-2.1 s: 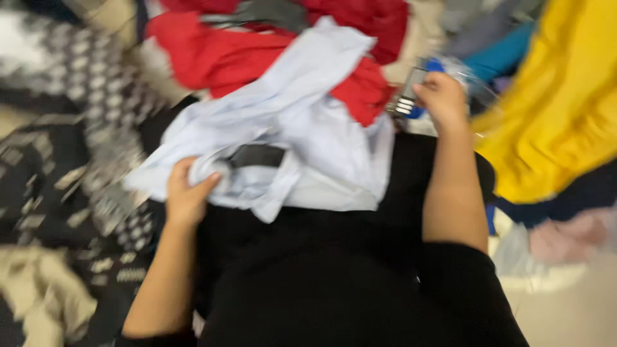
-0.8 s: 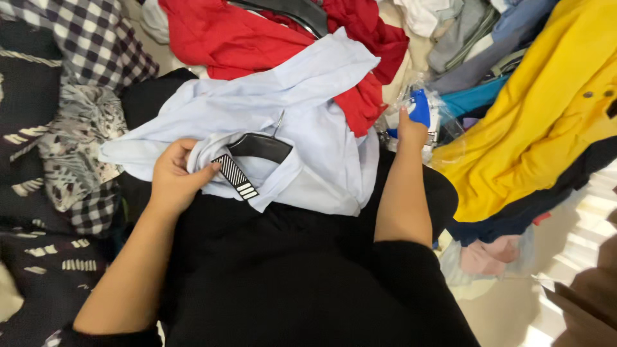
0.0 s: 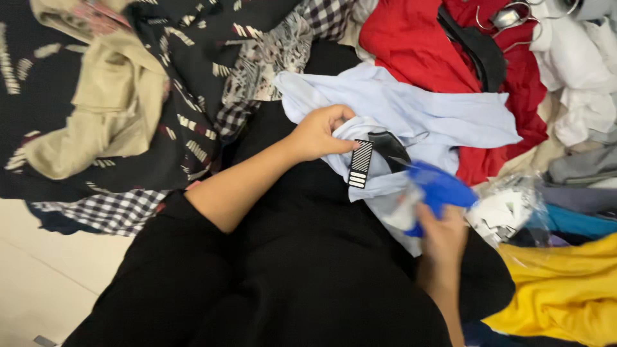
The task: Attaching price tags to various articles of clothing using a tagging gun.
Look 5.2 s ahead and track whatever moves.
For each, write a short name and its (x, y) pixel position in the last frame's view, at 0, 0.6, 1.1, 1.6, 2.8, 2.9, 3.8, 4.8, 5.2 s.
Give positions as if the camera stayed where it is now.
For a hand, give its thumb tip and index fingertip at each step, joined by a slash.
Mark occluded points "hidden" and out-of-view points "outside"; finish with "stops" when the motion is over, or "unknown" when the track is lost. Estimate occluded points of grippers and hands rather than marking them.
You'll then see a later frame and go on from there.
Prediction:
light blue shirt on a hanger: (405, 130) (403, 123) (401, 121) (402, 122) (403, 119) (402, 119) (403, 127) (391, 139) (428, 117)
blue tagging gun: (434, 193) (393, 175) (395, 177) (396, 179) (386, 170) (387, 171) (387, 172) (520, 218) (520, 218)
black-and-white striped price tag: (360, 163) (358, 167) (362, 164) (362, 167) (355, 160) (354, 161) (359, 164) (367, 154) (487, 127)
left hand: (358, 150)/(359, 129) (357, 154)/(366, 130) (347, 138)/(350, 133) (347, 138)/(349, 133) (364, 149)/(363, 133) (364, 151)/(363, 136) (360, 143)/(360, 134) (343, 141)/(357, 123) (416, 110)/(400, 50)
right hand: (415, 209)/(432, 194) (386, 185)/(389, 182) (392, 185)/(395, 188) (392, 188)/(394, 187) (379, 187)/(373, 172) (382, 188)/(370, 169) (390, 184)/(380, 171) (489, 214)/(490, 210) (485, 237)/(485, 230)

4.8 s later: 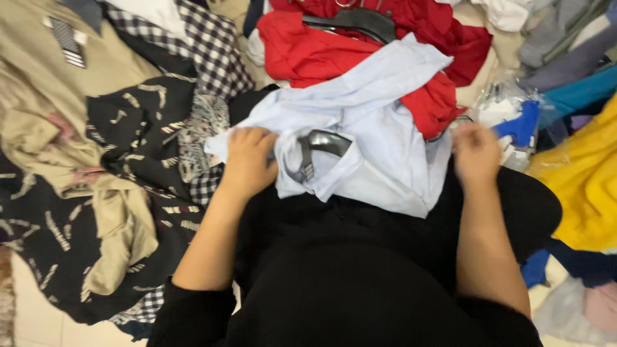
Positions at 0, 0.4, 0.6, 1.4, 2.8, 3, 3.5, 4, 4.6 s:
light blue shirt on a hanger: (347, 135) (356, 102) (369, 83) (376, 57) (87, 155) stops
bright red top on a hanger: (318, 56) (318, 56) (318, 56) hidden (347, 87) (347, 87) (361, 104) (369, 126) (353, 129)
black-and-white striped price tag: (307, 162) (357, 90) (367, 77) outside outside outside outside hidden hidden
left hand: (276, 164)/(279, 145) (277, 117)/(226, 94) (269, 103)/(187, 45) (220, 191)/(224, 155) (119, 159)/(72, 170) (198, 142)/(161, 142) (249, 156)/(217, 148) (314, 146)/(279, 124) (249, 135)/(257, 118)
right hand: (465, 145)/(462, 141) (444, 170)/(444, 164) (487, 193)/(484, 185) (569, 106)/(564, 159) (397, 80)/(410, 74) (393, 88)/(407, 84) (445, 158)/(460, 138) (439, 191)/(448, 171) (421, 204)/(425, 189)

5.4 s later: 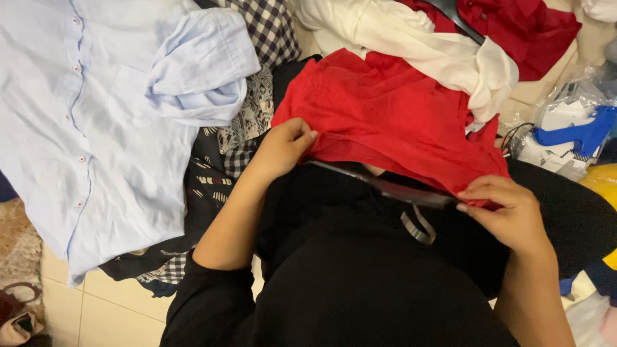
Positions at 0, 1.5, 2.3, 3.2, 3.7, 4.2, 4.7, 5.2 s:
bright red top on a hanger: (390, 120) (379, 108) (376, 111) (380, 112) (394, 111) (406, 114) (399, 116) (385, 123)
blue tagging gun: (581, 133) (581, 133) (581, 133) (581, 133) (581, 133) (581, 133) (578, 135) (605, 138)
black-and-white striped price tag: hidden hidden hidden outside (512, 111) (422, 135) (412, 148) (412, 142)
left hand: (316, 141)/(308, 150) (346, 149)/(347, 150) (330, 149)/(333, 141) (334, 147)/(335, 138) (353, 147)/(354, 137) (429, 136)/(435, 136) (425, 156)/(422, 156) (417, 144)/(420, 150)
right hand: (460, 212)/(464, 202) (366, 157)/(366, 154) (595, 157)/(592, 160) outside (539, 121)/(545, 116) (447, 143)/(448, 139) (559, 124)/(552, 149) (585, 129)/(592, 143)

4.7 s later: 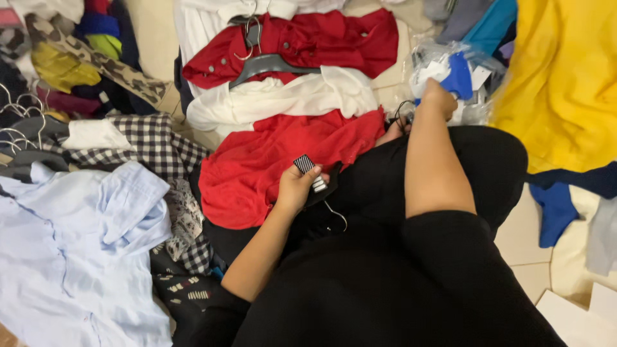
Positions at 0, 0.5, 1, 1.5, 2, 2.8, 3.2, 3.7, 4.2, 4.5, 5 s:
bright red top on a hanger: (275, 159) (269, 169) (245, 178) (245, 178) (245, 178) (238, 187) (228, 193) (231, 189) (230, 187) (228, 188) (236, 182)
blue tagging gun: (455, 79) (454, 78) (350, 161) (352, 176) (365, 181) (304, 204) (299, 206) stops
black-and-white striped price tag: (309, 173) (310, 167) (308, 161) (322, 177) (328, 189) (274, 223) (269, 228) (272, 233) (269, 229) stops
left hand: (323, 173)/(323, 173) (312, 167)/(321, 169) (314, 166)/(322, 171) (328, 175)/(332, 175) (284, 210)/(280, 200) (255, 211)/(253, 201) (254, 217)/(250, 212) (263, 222)/(260, 209) (262, 220)/(256, 211) (259, 222)/(257, 214) (266, 216)/(262, 212)
right hand: (429, 82)/(445, 101) (427, 83)/(447, 87) (337, 185)/(342, 166) (341, 197)/(334, 183) (361, 195)/(335, 176) (300, 223)/(290, 224) (294, 225)/(280, 223) (292, 227)/(275, 224) (293, 225)/(287, 230) stops

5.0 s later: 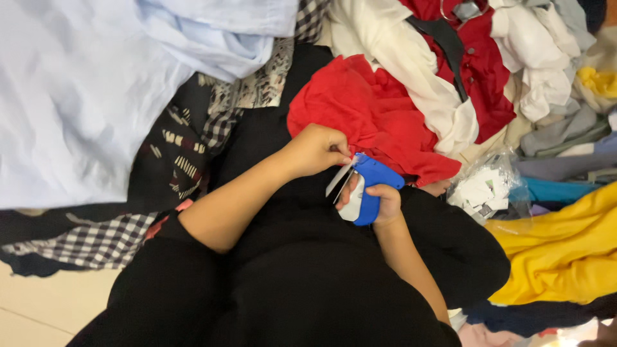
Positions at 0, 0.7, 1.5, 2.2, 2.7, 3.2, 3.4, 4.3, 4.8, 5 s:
bright red top on a hanger: (371, 118) (359, 119) (364, 110) (423, 97) (545, 163) (304, 74) outside (17, 27) stops
blue tagging gun: (370, 184) (497, 180) (492, 188) stops
black-and-white striped price tag: (338, 178) (371, 168) hidden hidden outside hidden hidden hidden hidden hidden
white ribbon strip: hidden hidden hidden hidden hidden hidden (322, 272) (340, 223) (425, 181) (428, 180)
left hand: (352, 168)/(351, 161) (352, 160)/(346, 138) (379, 174)/(383, 173) (356, 129)/(321, 39) (429, 225)/(449, 189) outside unknown
right hand: (370, 199)/(352, 195) (499, 190)/(491, 191) (420, 176)/(424, 162) (493, 218)/(495, 208) outside (614, 262)/outside outside (464, 170)/(466, 168) (432, 169)/(425, 160) (443, 165)/(439, 167)

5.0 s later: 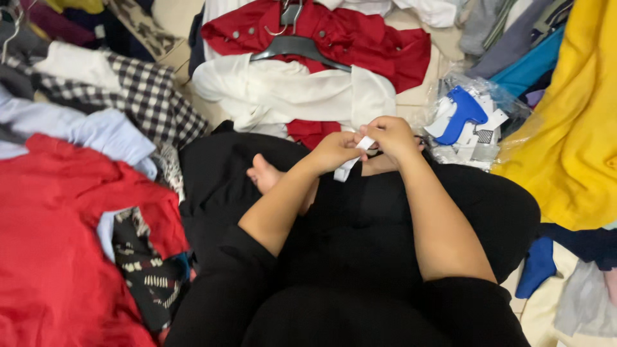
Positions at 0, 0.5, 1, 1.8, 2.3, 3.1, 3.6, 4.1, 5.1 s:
white blouse on a hanger: (294, 92) (294, 92) (294, 92) (294, 92) (314, 93) (271, 146) (254, 175) (240, 191) (268, 173)
white ribbon strip: (354, 158) (361, 135) (398, 115) (422, 82) (433, 69) stops
left hand: (363, 157)/(369, 153) (364, 141)/(366, 139) (364, 141)/(364, 140) (339, 116)/(337, 106) (276, 71)/(271, 63) (221, 172)/(222, 162) (216, 196)/(216, 186) (207, 251)/(205, 238) (251, 204)/(252, 201)
right hand: (365, 135)/(366, 138) (372, 127)/(374, 125) (432, 96)/(433, 98) (409, 93)/(426, 80) (383, 111)/(397, 102) (366, 127)/(372, 114) (344, 163)/(346, 147) (388, 174)/(389, 166) (348, 194)/(349, 180)

